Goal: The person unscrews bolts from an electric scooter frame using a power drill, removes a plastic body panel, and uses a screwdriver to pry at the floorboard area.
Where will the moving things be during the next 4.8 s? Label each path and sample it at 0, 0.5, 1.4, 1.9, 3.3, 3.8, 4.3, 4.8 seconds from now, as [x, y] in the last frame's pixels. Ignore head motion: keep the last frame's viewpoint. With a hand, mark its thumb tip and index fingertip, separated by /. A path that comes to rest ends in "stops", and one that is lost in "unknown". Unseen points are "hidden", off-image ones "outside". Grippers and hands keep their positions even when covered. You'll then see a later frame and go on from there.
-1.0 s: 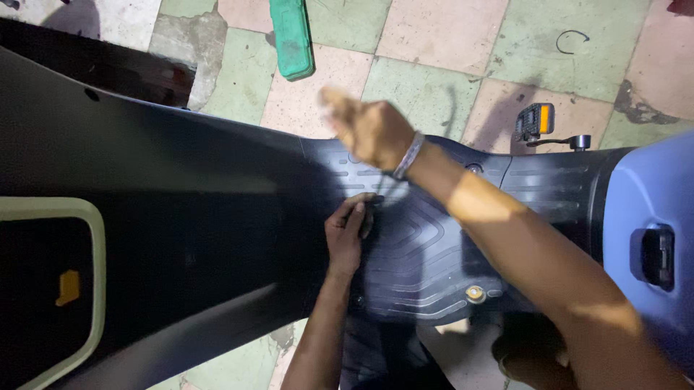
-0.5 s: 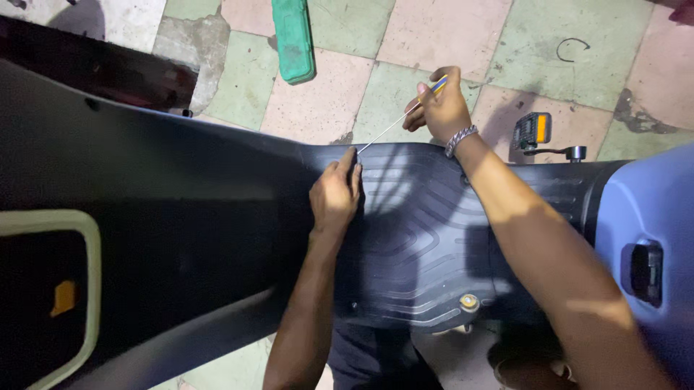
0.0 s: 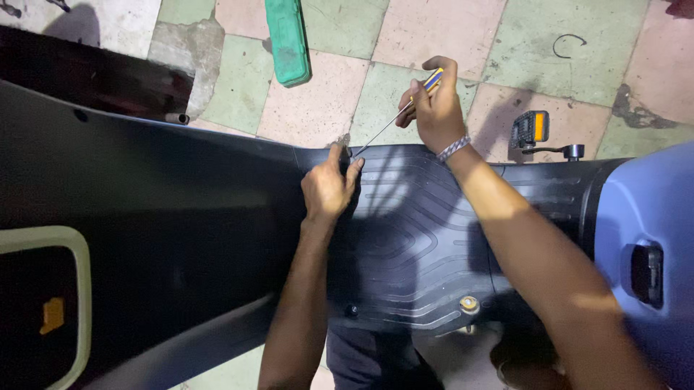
yellow and blue screwdriver: [407, 107] [388, 108] [463, 141] [459, 174] [441, 181] stops
bunch of black rubber caps: hidden hidden [339, 215] [340, 234] [342, 227] stops
left hand: [359, 161]/[341, 151] [359, 164]/[341, 153] [339, 202]/[351, 195] [328, 209]/[341, 231] [310, 211]/[344, 209] [309, 211]/[345, 207] [309, 212]/[344, 208] [312, 212]/[345, 214]
right hand: [411, 81]/[421, 67] [384, 96]/[393, 76] [482, 122]/[503, 110] [458, 136]/[479, 119] [425, 154]/[435, 128] stops

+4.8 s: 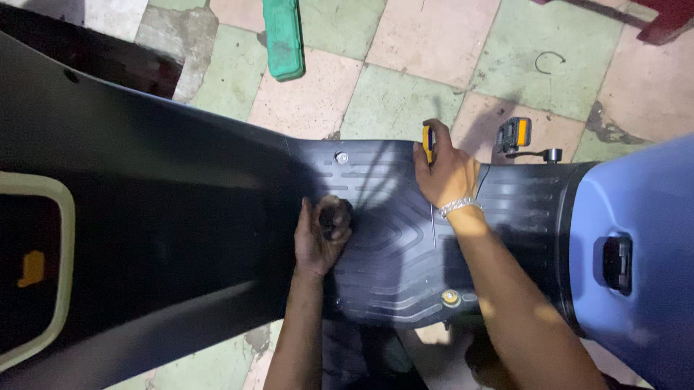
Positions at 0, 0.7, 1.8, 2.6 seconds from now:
left hand: [302, 200]/[335, 203] [303, 201]/[335, 200] [326, 220]/[335, 207] [320, 206]/[336, 208]

